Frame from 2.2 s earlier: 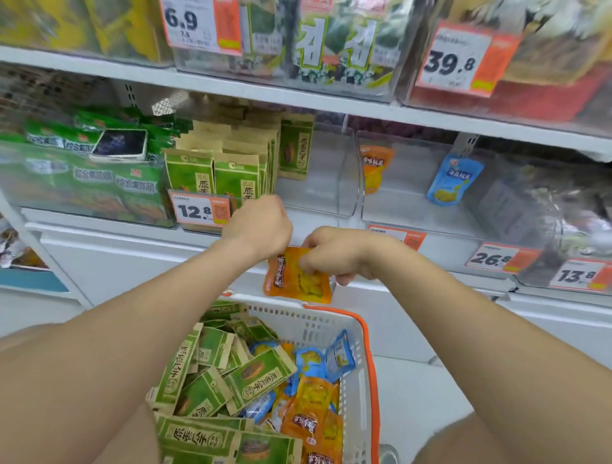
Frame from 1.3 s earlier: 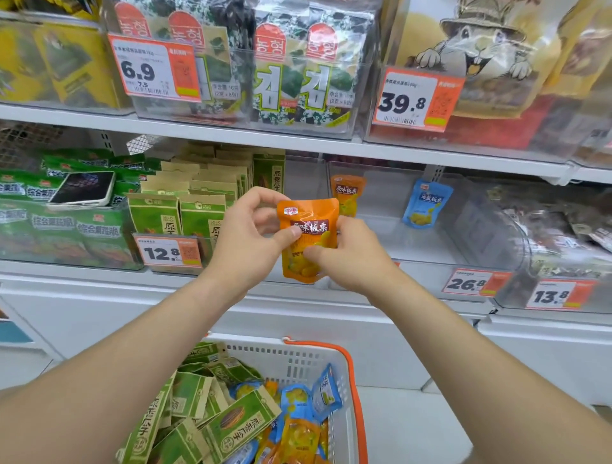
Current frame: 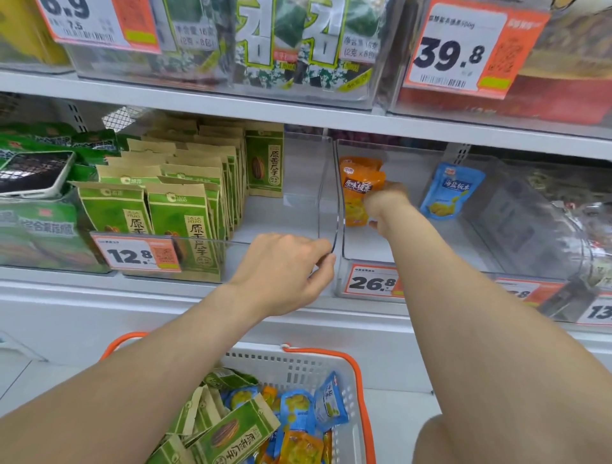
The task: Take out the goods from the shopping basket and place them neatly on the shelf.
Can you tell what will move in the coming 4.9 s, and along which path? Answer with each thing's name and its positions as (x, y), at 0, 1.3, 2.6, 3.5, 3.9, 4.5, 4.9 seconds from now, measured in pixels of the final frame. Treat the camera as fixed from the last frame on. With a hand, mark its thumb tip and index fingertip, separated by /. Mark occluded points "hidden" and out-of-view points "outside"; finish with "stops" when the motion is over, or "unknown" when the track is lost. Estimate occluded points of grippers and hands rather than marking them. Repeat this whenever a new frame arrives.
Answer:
orange snack pouch: (300, 449) (300, 449) outside (284, 331) (282, 286) (386, 183) (365, 193)
left hand: (330, 254)/(311, 266) (269, 355)/(266, 353) (233, 413)/(230, 416) (273, 308)/(253, 339) (260, 264)/(269, 267) (314, 244)/(328, 226) (352, 241)/(331, 227)
right hand: (373, 202)/(366, 197) (316, 314)/(313, 331) outside/(273, 451) (252, 361)/(292, 363) (276, 273)/(296, 276) (405, 164)/(417, 178) (384, 197)/(387, 187)

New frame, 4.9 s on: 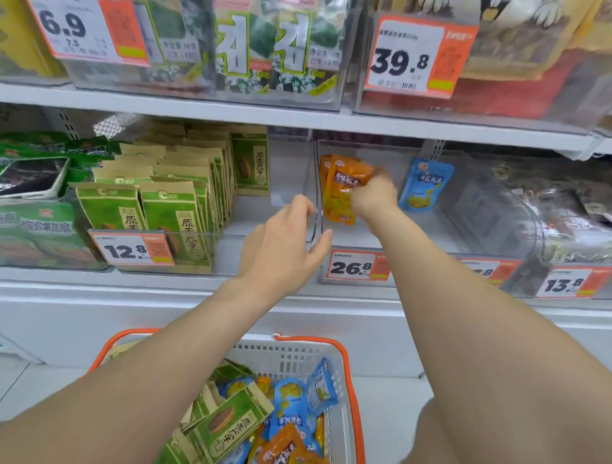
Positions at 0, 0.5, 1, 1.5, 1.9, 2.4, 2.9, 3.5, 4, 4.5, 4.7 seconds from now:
green sunflower seed packet: outside outside outside outside outside outside outside (206, 297) (215, 242) (216, 235) (216, 241)
left hand: (328, 230)/(310, 218) (326, 232)/(307, 228) (325, 239)/(308, 229) (270, 309)/(262, 304) (200, 461)/(185, 454) (192, 438)/(185, 439) (189, 419)/(185, 434) (229, 283)/(226, 292) (196, 198)/(218, 212) (202, 187)/(206, 206) (206, 190)/(224, 205)
right hand: (360, 192)/(364, 183) (336, 203)/(359, 191) (336, 203)/(347, 202) (289, 199)/(307, 222) (252, 442)/(250, 448) outside outside/(219, 450) (205, 228)/(230, 247) (222, 181)/(229, 202) (227, 192)/(251, 214) (221, 194)/(244, 213)

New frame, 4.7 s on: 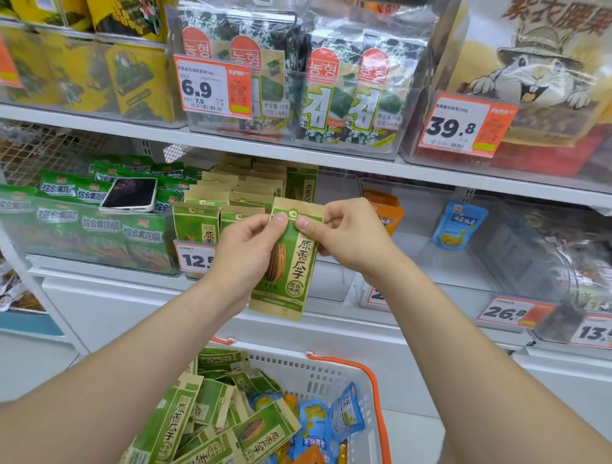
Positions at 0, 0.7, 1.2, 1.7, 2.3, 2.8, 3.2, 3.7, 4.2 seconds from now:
green sunflower seed packet: (288, 258) (315, 221) (304, 206) (300, 199) stops
green sunflower seed packet: (210, 453) (210, 453) (210, 453) (210, 453) (210, 453) (210, 453) outside outside (264, 368)
left hand: (283, 216)/(294, 229) (268, 230)/(257, 192) (274, 235)/(258, 197) (270, 235)/(257, 198) (272, 231)/(254, 197) (258, 394)/(247, 390) outside outside/(235, 433) (282, 376)/(279, 379)
right hand: (294, 221)/(309, 237) (339, 198)/(336, 211) (312, 201)/(314, 196) (310, 196)/(315, 196) (305, 209)/(305, 212) (284, 365)/(287, 381) (270, 461)/(279, 463) (287, 429)/(293, 431) (267, 396)/(262, 362)

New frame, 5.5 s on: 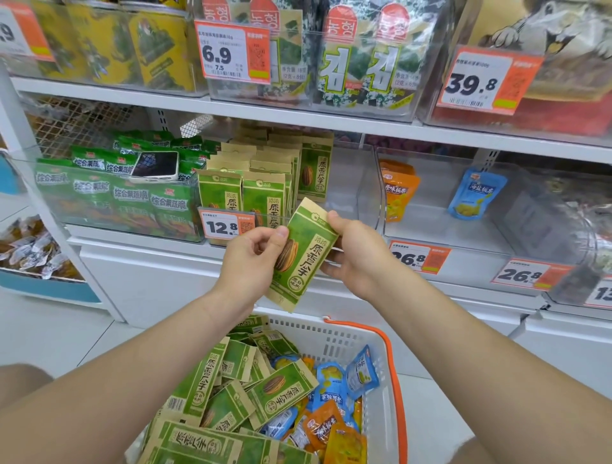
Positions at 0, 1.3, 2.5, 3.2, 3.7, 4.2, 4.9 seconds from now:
green sunflower seed packet: (302, 255) (322, 171) (316, 176) stops
green sunflower seed packet: hidden hidden hidden hidden (248, 435) (300, 347) (292, 272)
left hand: (282, 227)/(289, 242) (296, 202)/(276, 160) (283, 193)/(277, 180) (252, 425)/(245, 424) (253, 456)/(254, 444) (299, 318)/(303, 320) (267, 232)/(289, 239)
right hand: (327, 217)/(315, 227) (326, 177)/(336, 166) (325, 185)/(309, 188) (329, 406)/(339, 408) (319, 403)/(329, 410) (330, 328)/(342, 334) (295, 240)/(304, 255)

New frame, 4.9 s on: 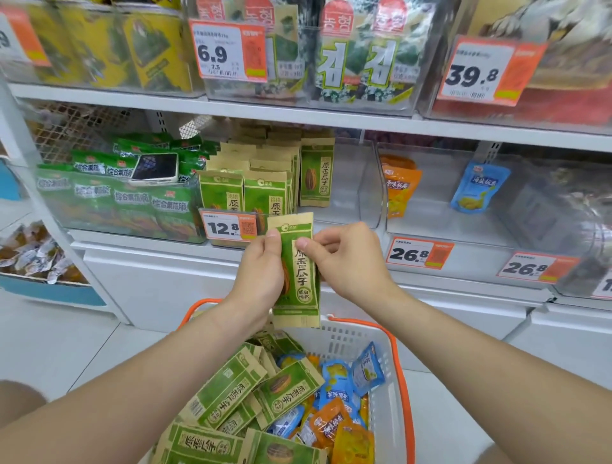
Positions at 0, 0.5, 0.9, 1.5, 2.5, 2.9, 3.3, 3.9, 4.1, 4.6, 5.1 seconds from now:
green sunflower seed packet: (295, 271) (329, 192) (328, 175) (318, 176) stops
green sunflower seed packet: (288, 389) (288, 389) (288, 389) (288, 389) (288, 389) (288, 389) (288, 389) (300, 377) (306, 394) (317, 373) (312, 285)
left hand: (269, 231)/(290, 237) (282, 197)/(284, 171) (299, 204)/(280, 173) (298, 191)/(277, 164) (299, 195)/(276, 156) (286, 194)/(284, 195) (279, 319)/(270, 321) (284, 412)/(309, 375) (286, 425)/(306, 384) (314, 380)/(317, 351) (310, 292)/(315, 275)
right hand: (297, 238)/(306, 253) (336, 171)/(335, 186) (340, 159)/(348, 164) (331, 174)/(332, 170) (322, 195)/(325, 198) (314, 210)/(314, 220) (323, 352)/(326, 358) (327, 349)/(325, 355) (326, 346)/(321, 351) (346, 336)/(334, 331) (314, 282)/(319, 277)

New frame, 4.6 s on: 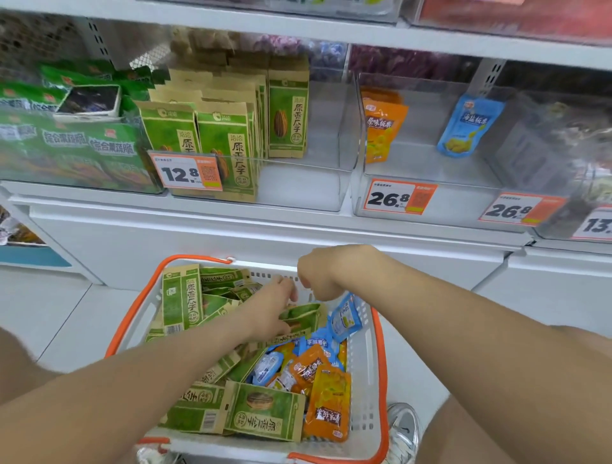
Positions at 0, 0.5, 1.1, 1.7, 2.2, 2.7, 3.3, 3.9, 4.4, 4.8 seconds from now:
green sunflower seed packet: (295, 323) (284, 234) (272, 153) (304, 104) (290, 119) stops
green sunflower seed packet: (264, 411) (264, 411) (264, 411) (264, 411) (264, 411) (264, 411) (264, 411) (270, 421) (295, 357) (282, 216)
left hand: (291, 330)/(293, 302) (280, 242)/(284, 223) (256, 141)/(252, 142) (250, 143)/(246, 96) (255, 147)/(245, 104) (247, 140)/(240, 93) (284, 281)/(268, 287) (266, 409)/(280, 386) (297, 334)/(296, 333) (260, 189)/(274, 194)
right hand: (321, 286)/(310, 282) (284, 231)/(289, 225) (282, 131)/(309, 129) (312, 87)/(322, 90) (304, 114)/(309, 110) (304, 127)/(308, 121) (307, 261)/(316, 271) (305, 337)/(315, 342) (306, 277)/(306, 280) (309, 173)/(326, 204)

